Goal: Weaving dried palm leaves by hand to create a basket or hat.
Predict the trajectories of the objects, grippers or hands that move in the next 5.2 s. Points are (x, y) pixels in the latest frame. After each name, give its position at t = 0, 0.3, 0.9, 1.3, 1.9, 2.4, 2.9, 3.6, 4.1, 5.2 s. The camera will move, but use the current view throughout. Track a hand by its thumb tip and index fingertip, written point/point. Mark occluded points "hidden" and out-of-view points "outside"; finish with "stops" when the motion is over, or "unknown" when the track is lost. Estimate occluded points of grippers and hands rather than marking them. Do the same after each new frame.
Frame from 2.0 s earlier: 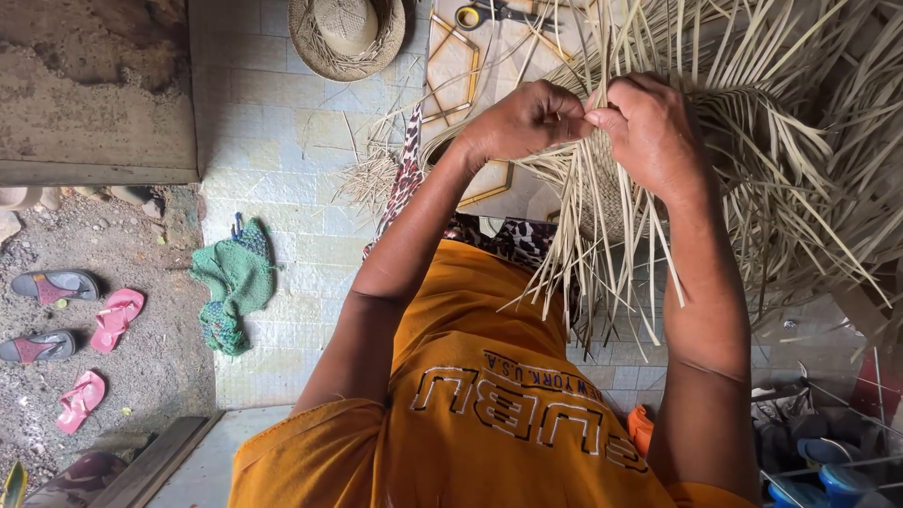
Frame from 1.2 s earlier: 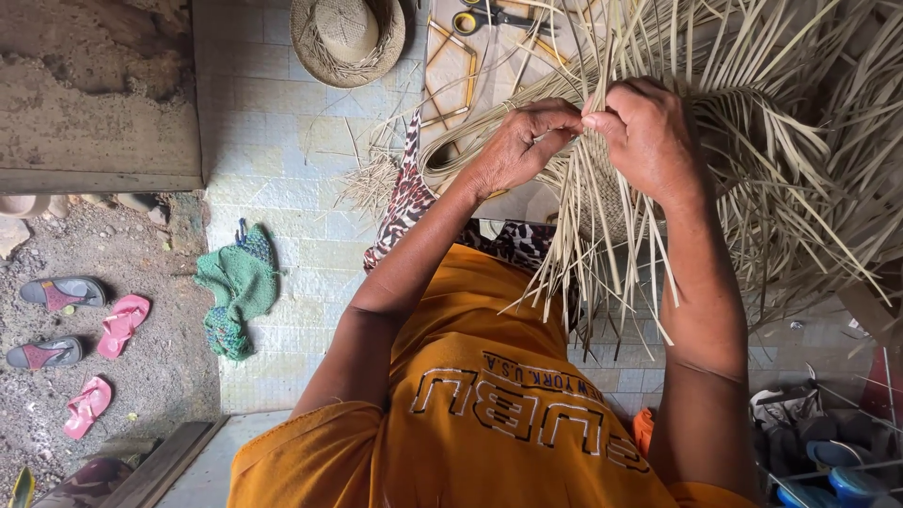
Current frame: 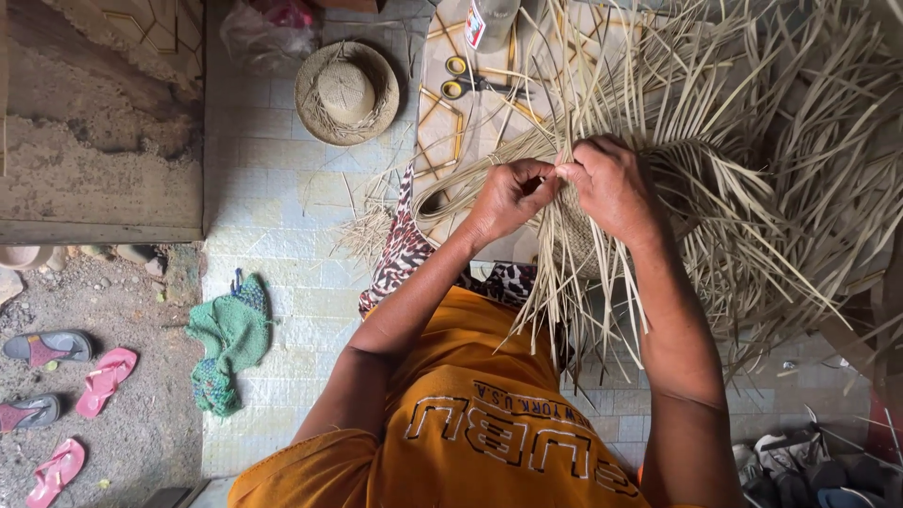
partly woven palm-leaf hat with loose strands: (621, 205) (621, 206) (622, 207) (624, 206) (634, 207) (642, 208) (642, 205) (645, 205) (639, 190) (640, 200)
left hand: (554, 187)/(556, 182) (554, 177)/(559, 179) (555, 187)/(555, 195) (556, 178)/(558, 186) (564, 183)/(556, 195) (578, 182)/(568, 193) (576, 176)/(569, 191) (587, 175)/(569, 193) (584, 161)/(567, 182) (586, 165)/(572, 180)
right hand: (557, 168)/(577, 170) (567, 175)/(560, 175) (564, 174)/(565, 159) (573, 180)/(568, 179) (579, 178)/(578, 174) (589, 172)/(593, 167) (571, 194)/(591, 202) (582, 220)/(585, 212) (597, 265)/(598, 262) (623, 284)/(627, 275)

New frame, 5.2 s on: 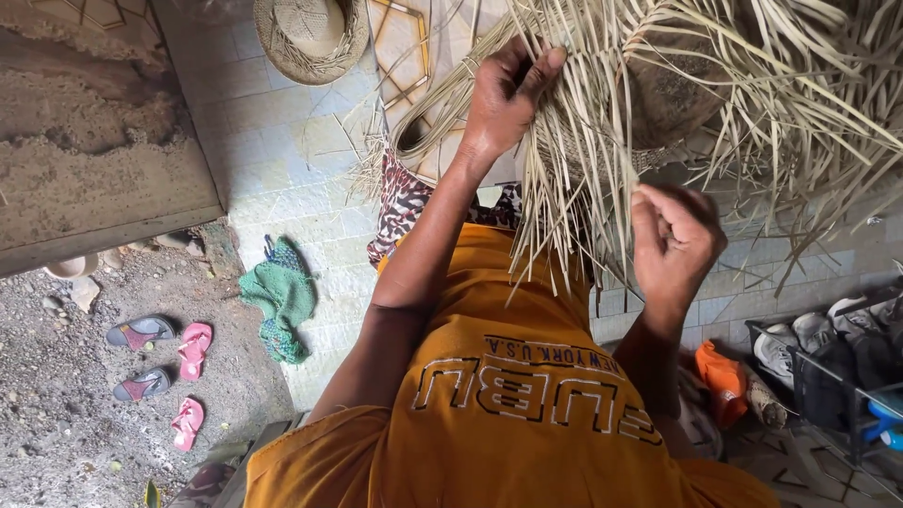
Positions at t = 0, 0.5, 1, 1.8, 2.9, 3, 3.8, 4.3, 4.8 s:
partly woven palm-leaf hat with loose strands: (642, 87) (637, 86) (636, 86) (653, 87) (669, 103) (668, 103) (663, 108) (659, 106) (649, 114)
left hand: (559, 59)/(550, 82) (556, 62)/(553, 79) (556, 64)/(555, 74) (591, 45)/(543, 94) (616, 81)/(614, 67) (617, 81)/(610, 79) (567, 50)/(547, 44) (545, 93)/(548, 91) (538, 91)/(543, 95)
right hand: (635, 196)/(638, 185) (639, 208)/(636, 200) (679, 210)/(674, 202) outside/(888, 266) (627, 63)/(632, 48) (620, 60)/(631, 47) (490, 117)/(485, 130) (526, 152)/(516, 134) (638, 116)/(660, 73)

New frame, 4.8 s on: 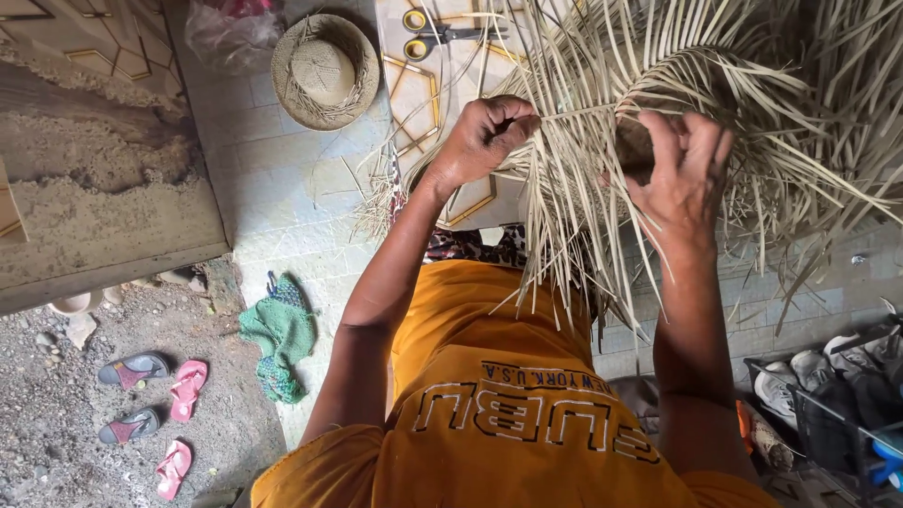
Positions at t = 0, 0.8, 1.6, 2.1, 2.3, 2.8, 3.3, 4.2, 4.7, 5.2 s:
partly woven palm-leaf hat with loose strands: (632, 148) (619, 150) (643, 154) (638, 144) (637, 145) (639, 146) (641, 140) (626, 144) (607, 147) (610, 146)
left hand: (532, 129)/(537, 132) (532, 129)/(532, 140) (577, 115)/(562, 126) (600, 112)/(562, 143) (589, 134)/(567, 160) (569, 152)/(569, 144) (537, 176)/(524, 175) (523, 161)/(530, 161) (521, 164)/(528, 161) (518, 167)/(518, 154)
right hand: (624, 151)/(642, 113) (630, 149)/(661, 59) (679, 141)/(676, 130) (693, 136)/(672, 131) (692, 131)/(671, 127) (676, 129)/(669, 124) (602, 157)/(684, 100) (582, 145)/(578, 116) (541, 152)/(547, 139) (559, 132)/(553, 138)

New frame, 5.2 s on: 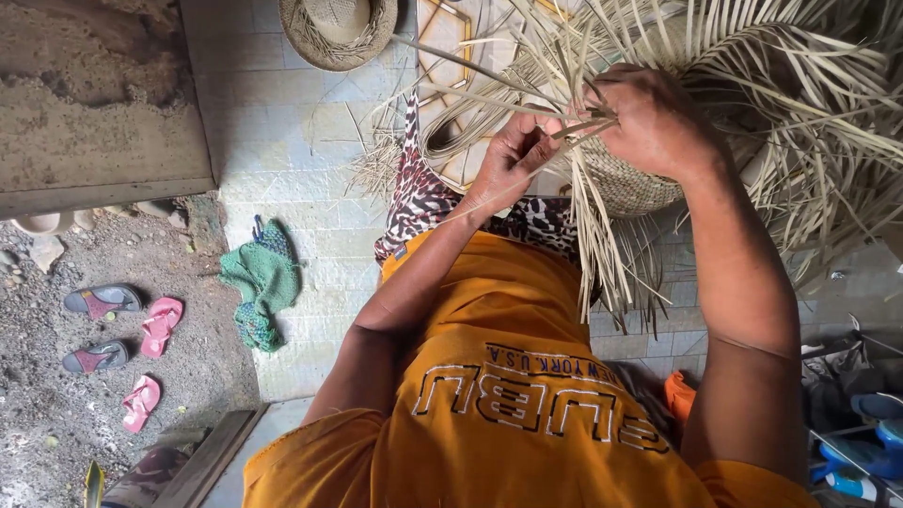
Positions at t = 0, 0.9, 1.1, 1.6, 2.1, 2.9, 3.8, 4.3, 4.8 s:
left hand: (558, 146)/(561, 132) (572, 149)/(577, 144) (568, 139)/(578, 134) (572, 142)/(577, 136) (579, 139)/(575, 146) (582, 141)/(577, 146) (588, 138)/(601, 131) (595, 135)/(589, 145) (595, 126)/(586, 150)
right hand: (606, 113)/(600, 119) (591, 112)/(580, 122) (587, 129)/(588, 136) (578, 124)/(599, 128) (589, 134)/(597, 135) (588, 114)/(596, 116) (609, 111)/(603, 102) (610, 107)/(605, 102) (614, 125)/(608, 125)

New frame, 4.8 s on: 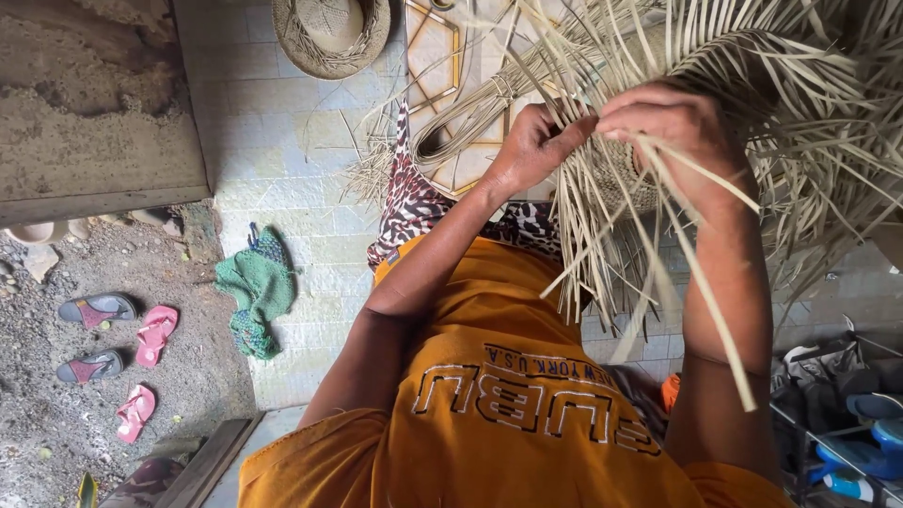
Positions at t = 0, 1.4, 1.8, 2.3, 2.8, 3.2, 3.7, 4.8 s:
left hand: (589, 129)/(580, 153) (594, 129)/(600, 126) (601, 128)/(602, 127) (605, 125)/(604, 134) (613, 118)/(610, 125) (611, 118)/(605, 132) (614, 125)/(615, 126) (625, 118)/(605, 135)
right hand: (608, 128)/(601, 128) (621, 114)/(619, 124) (611, 105)/(619, 100) (619, 102)/(616, 106) (621, 117)/(621, 118) (616, 101)/(618, 95) (621, 102)/(630, 89) (639, 106)/(655, 105)

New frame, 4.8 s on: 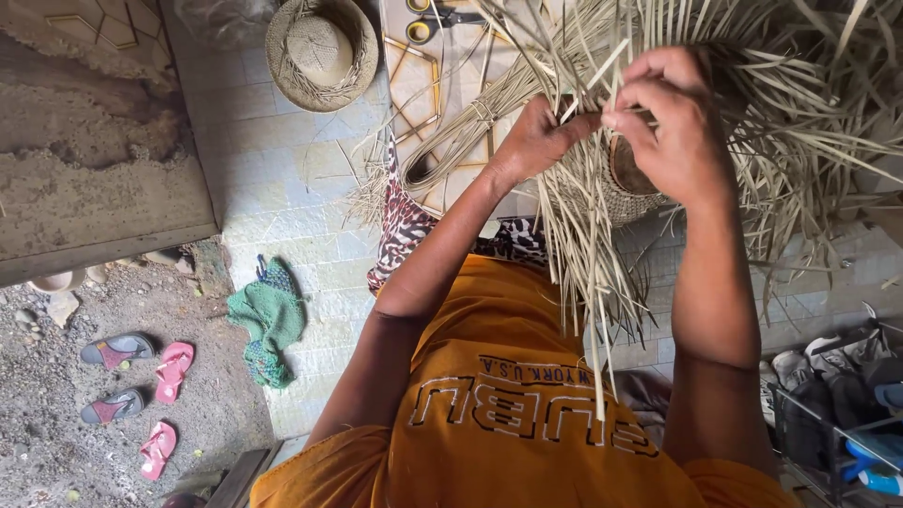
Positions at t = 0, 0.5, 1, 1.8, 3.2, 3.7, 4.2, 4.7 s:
partly woven palm-leaf hat with loose strands: (642, 144) (641, 143) (647, 144) (659, 142) (655, 132) (682, 126) (657, 128) (642, 131)
left hand: (596, 126)/(578, 144) (605, 132)/(606, 119) (609, 131)/(610, 119) (608, 119)/(604, 121) (554, 77)/(549, 90) (561, 137)/(556, 148) (544, 137)/(549, 134) (545, 145)/(550, 138)
right hand: (605, 114)/(619, 112) (651, 117)/(650, 120) (645, 107)/(644, 109) (629, 99)/(627, 100) (481, 193)/(466, 185) (532, 197)/(513, 191) (594, 108)/(582, 110) (578, 119)/(558, 117)

